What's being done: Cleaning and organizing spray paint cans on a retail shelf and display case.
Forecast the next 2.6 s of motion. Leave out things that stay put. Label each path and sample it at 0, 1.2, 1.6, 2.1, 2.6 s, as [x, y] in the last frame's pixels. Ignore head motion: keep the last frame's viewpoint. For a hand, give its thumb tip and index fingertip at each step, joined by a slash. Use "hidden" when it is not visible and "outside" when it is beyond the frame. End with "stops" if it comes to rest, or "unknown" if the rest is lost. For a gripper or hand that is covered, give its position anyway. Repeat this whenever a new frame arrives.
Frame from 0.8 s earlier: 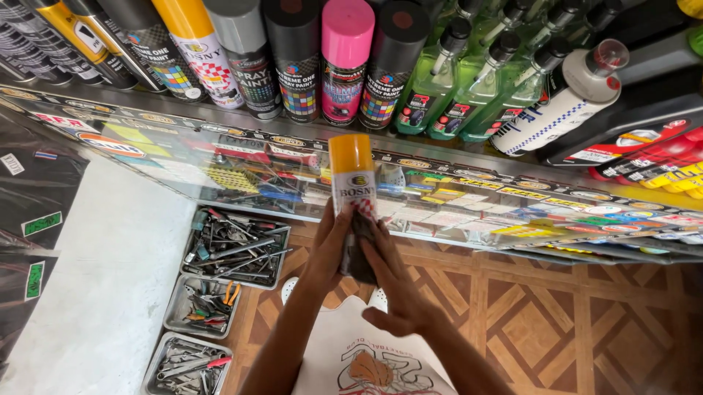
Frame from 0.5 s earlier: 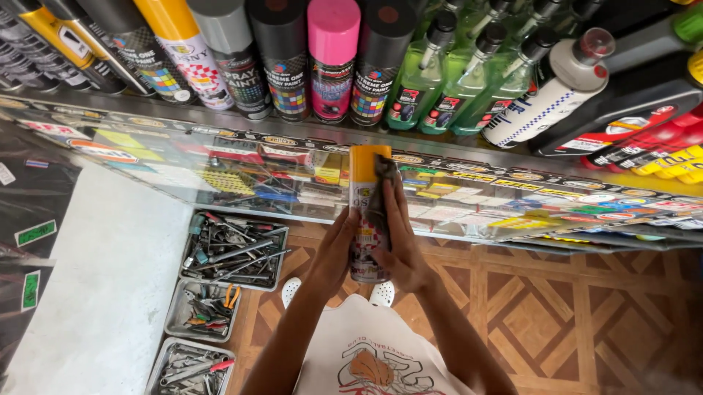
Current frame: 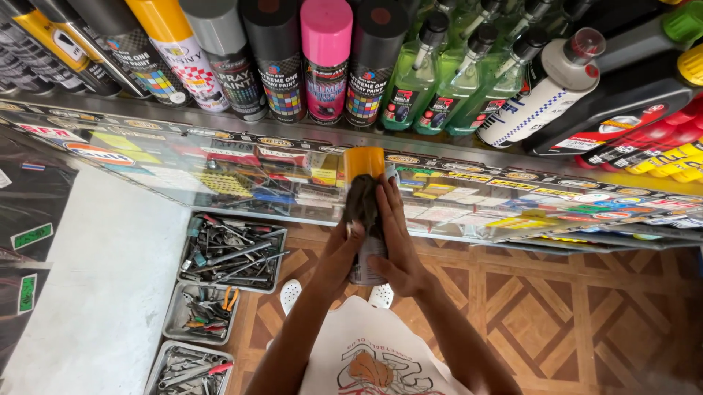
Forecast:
yellow-capped Bosny spray paint can: [366, 214] [341, 202] [329, 195] [336, 202] [389, 249]
dark cleaning cloth: [362, 208] [368, 235] [377, 244] [369, 267] [385, 184]
left hand: [357, 216]/[368, 206] [348, 205]/[352, 200] [325, 184]/[340, 173] [342, 195]/[352, 185] [399, 281]/[404, 246]
right hand: [364, 260]/[376, 186] [372, 268]/[364, 222] [375, 259]/[374, 243] [375, 268]/[377, 265] [440, 218]/[402, 168]

